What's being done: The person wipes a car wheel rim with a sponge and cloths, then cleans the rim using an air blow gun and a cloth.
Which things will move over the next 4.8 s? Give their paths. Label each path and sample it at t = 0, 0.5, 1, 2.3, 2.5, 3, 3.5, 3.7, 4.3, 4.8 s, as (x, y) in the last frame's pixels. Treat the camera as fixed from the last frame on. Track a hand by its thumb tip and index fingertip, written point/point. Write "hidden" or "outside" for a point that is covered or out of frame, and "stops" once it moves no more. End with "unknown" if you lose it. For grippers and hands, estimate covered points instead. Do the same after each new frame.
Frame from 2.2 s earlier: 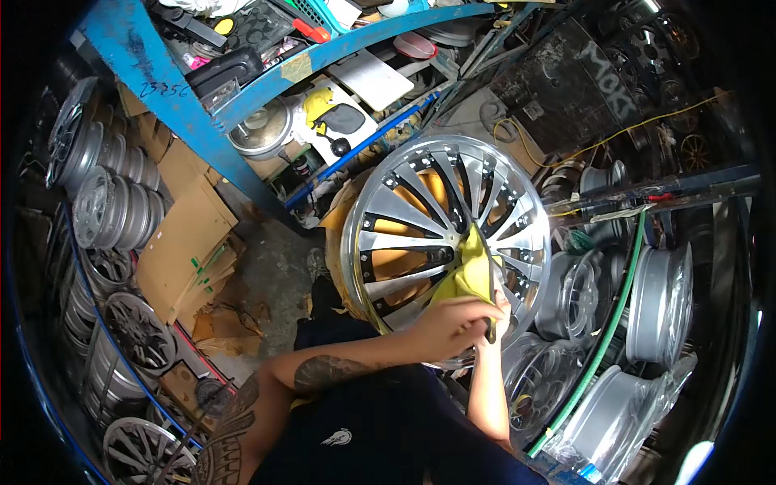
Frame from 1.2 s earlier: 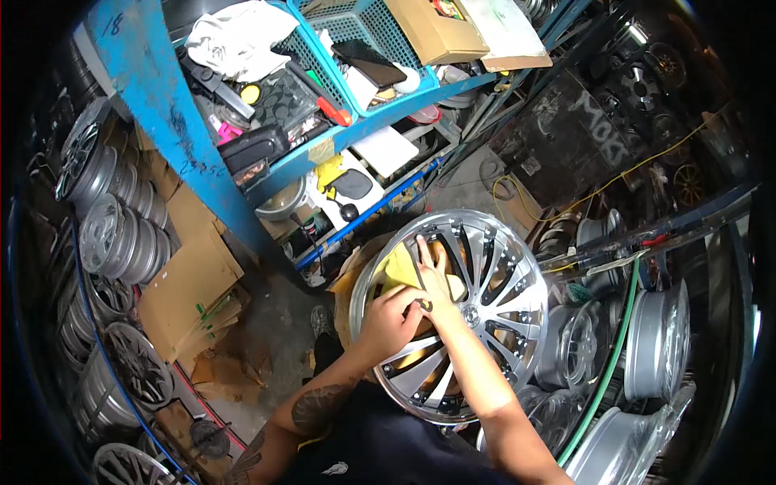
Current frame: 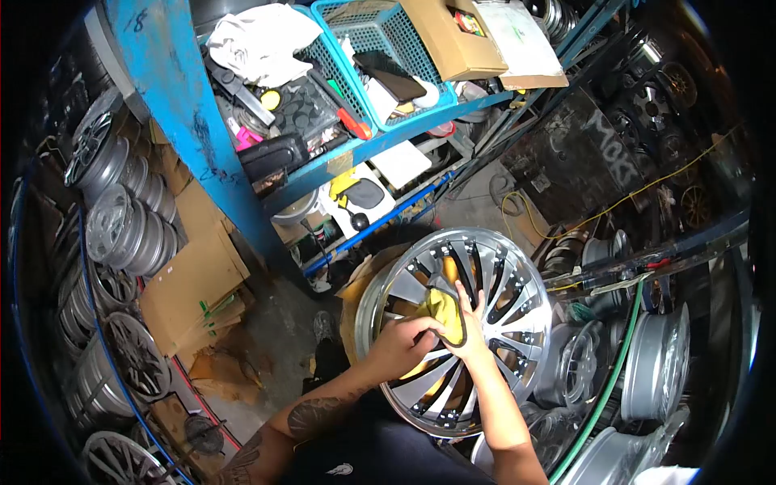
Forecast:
yellow and grey microfiber cloth: (441, 315) (495, 356) (453, 322) (423, 281) (425, 279) (424, 287) (427, 318) (432, 361) (431, 312) (429, 311)
left hand: (433, 335)/(442, 328) (472, 377)/(483, 370) (457, 356)/(468, 342) (429, 325)/(443, 312) (423, 323)/(433, 308) (420, 331)/(430, 325) (428, 367)/(434, 370) (446, 406)/(451, 413) (402, 354)/(411, 350) (397, 357)/(409, 352)
right hand: (426, 330)/(433, 301) (493, 347)/(510, 326) (456, 320)/(458, 311) (400, 284)/(402, 265) (407, 282)/(409, 264) (414, 285)/(415, 266) (413, 314)/(415, 293) (428, 348)/(432, 327) (397, 302)/(403, 277) (396, 315)/(398, 287)

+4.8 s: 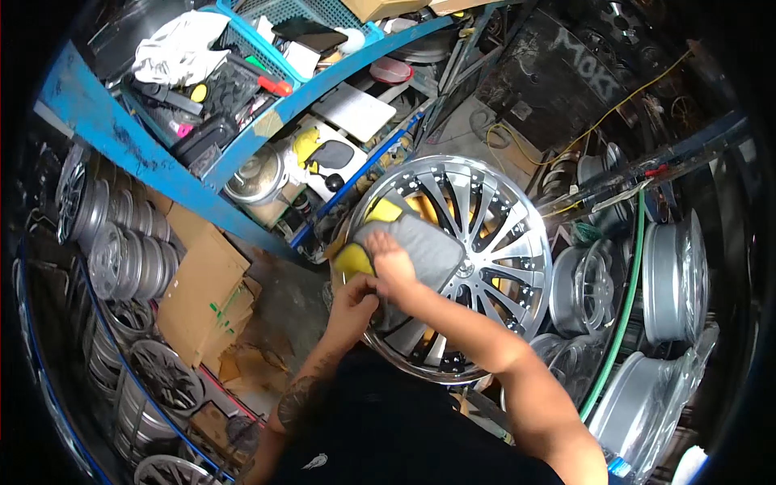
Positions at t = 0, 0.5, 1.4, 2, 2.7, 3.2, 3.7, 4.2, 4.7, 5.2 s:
yellow and grey microfiber cloth: (403, 249) (406, 309) (427, 303) (476, 304) (455, 296) (444, 294) (456, 274) (487, 327) (459, 280) (451, 287)
left hand: (374, 301)/(385, 294) (419, 372)/(435, 373) (429, 361)/(441, 361) (501, 369)/(525, 345) (458, 340)/(476, 327) (447, 340)/(470, 325) (461, 322)/(485, 307) (507, 371)/(550, 358) (457, 325)/(485, 299) (433, 306)/(459, 282)
right hand: (376, 262)/(371, 232) (408, 351)/(385, 322) (398, 320)/(395, 292) (475, 332)/(474, 322) (450, 289)/(443, 283) (451, 301)/(446, 291) (440, 269)/(430, 268) (502, 327)/(497, 319) (440, 293)/(442, 277) (427, 288)/(430, 271)

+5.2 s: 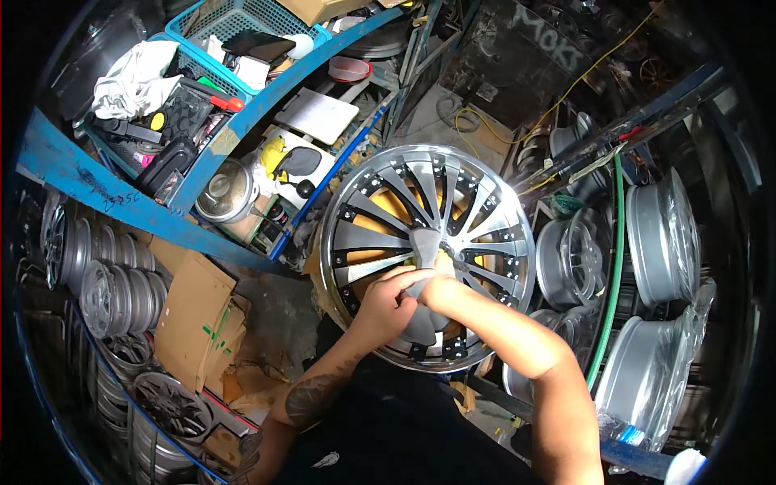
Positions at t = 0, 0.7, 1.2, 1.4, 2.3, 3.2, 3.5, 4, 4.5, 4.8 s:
yellow and grey microfiber cloth: (427, 276) (514, 296) (434, 287) (432, 284) (441, 282) (432, 303) (436, 302) (428, 323) (469, 299) (551, 390)
left hand: (408, 298)/(431, 271) (474, 359)/(509, 341) (419, 320)/(441, 296) (416, 314)/(436, 292) (416, 320)/(431, 300) (439, 343)/(448, 333) (440, 335)/(449, 328) (430, 324)/(440, 316) (466, 368)/(486, 350) unknown
right hand: (405, 281)/(406, 264) (503, 280)/(500, 266) (418, 277)/(422, 274) (426, 273)/(426, 271) (455, 271)/(438, 261) (429, 285)/(435, 278) (441, 275)/(439, 269) (427, 291)/(431, 280) (490, 284)/(470, 266) (657, 399)/(637, 415)

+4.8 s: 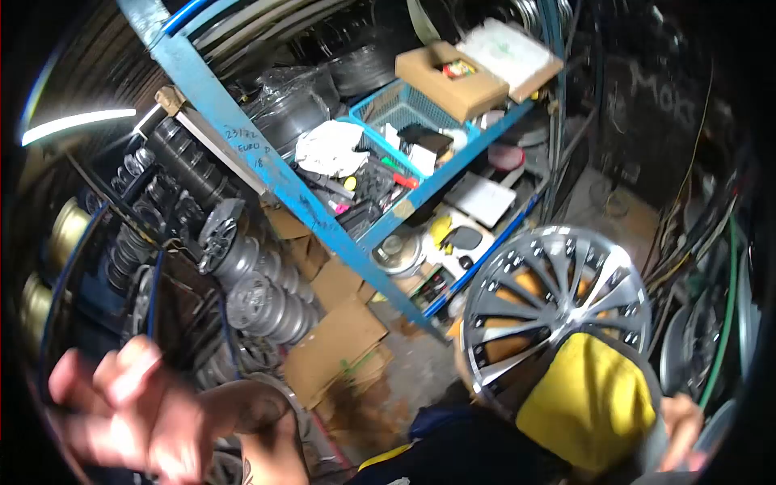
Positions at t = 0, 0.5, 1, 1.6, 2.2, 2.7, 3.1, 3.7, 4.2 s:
yellow and grey microfiber cloth: (590, 403) (604, 465) (577, 457) (516, 369) (529, 381) (525, 381) (497, 388) (516, 391) (574, 410)

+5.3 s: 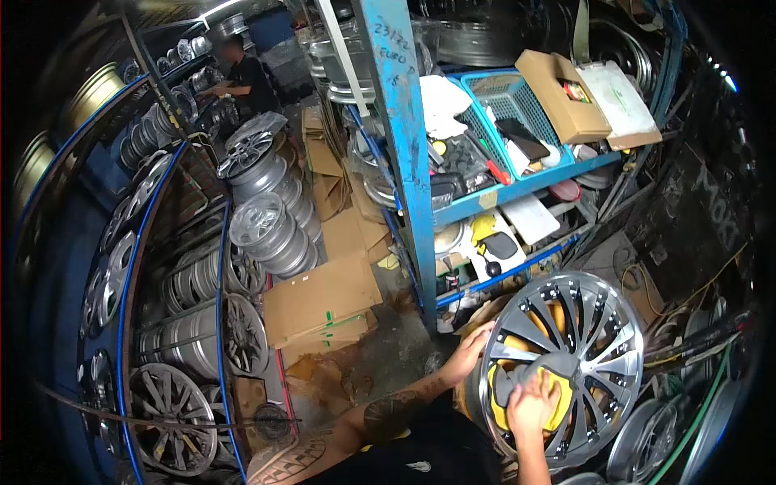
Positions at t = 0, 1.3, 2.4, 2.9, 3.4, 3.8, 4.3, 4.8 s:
yellow and grey microfiber cloth: (533, 390) (528, 388) (530, 379) (533, 376) (555, 388) (513, 354) (510, 378) (571, 402)
left hand: (486, 334)/(495, 326) (484, 345)/(490, 333) (486, 349)/(496, 341) (476, 341)/(490, 338) (470, 363)/(453, 353) (469, 362)/(450, 353) (469, 356)/(453, 346) (471, 352)/(454, 342)
right hand: (522, 387)/(534, 381) (520, 389)/(525, 392) (501, 383)/(501, 374) (498, 380)/(502, 376) (567, 387)/(559, 377) (497, 366)/(499, 347) (503, 392)/(502, 389) (599, 409)/(598, 397)

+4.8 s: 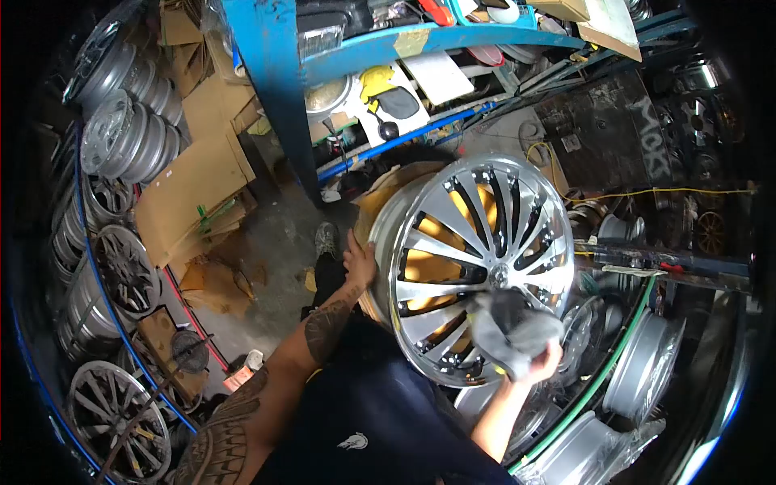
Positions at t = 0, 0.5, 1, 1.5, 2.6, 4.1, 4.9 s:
yellow and grey microfiber cloth: (512, 331) (438, 293) (476, 307) (446, 305) (390, 103) stops
white rag: outside outside outside outside outside (718, 162) (337, 339)
left hand: (371, 243)/(348, 230) (372, 242)/(347, 227) (361, 245)/(354, 227) (443, 328)/(466, 285) (513, 6)/outside unknown
right hand: (543, 341)/(540, 325) (464, 291)/(459, 285) (538, 320)/(531, 303) (485, 341)/(481, 316) (462, 302)/(461, 283) (495, 396)/(491, 386) (354, 432)/(349, 395)

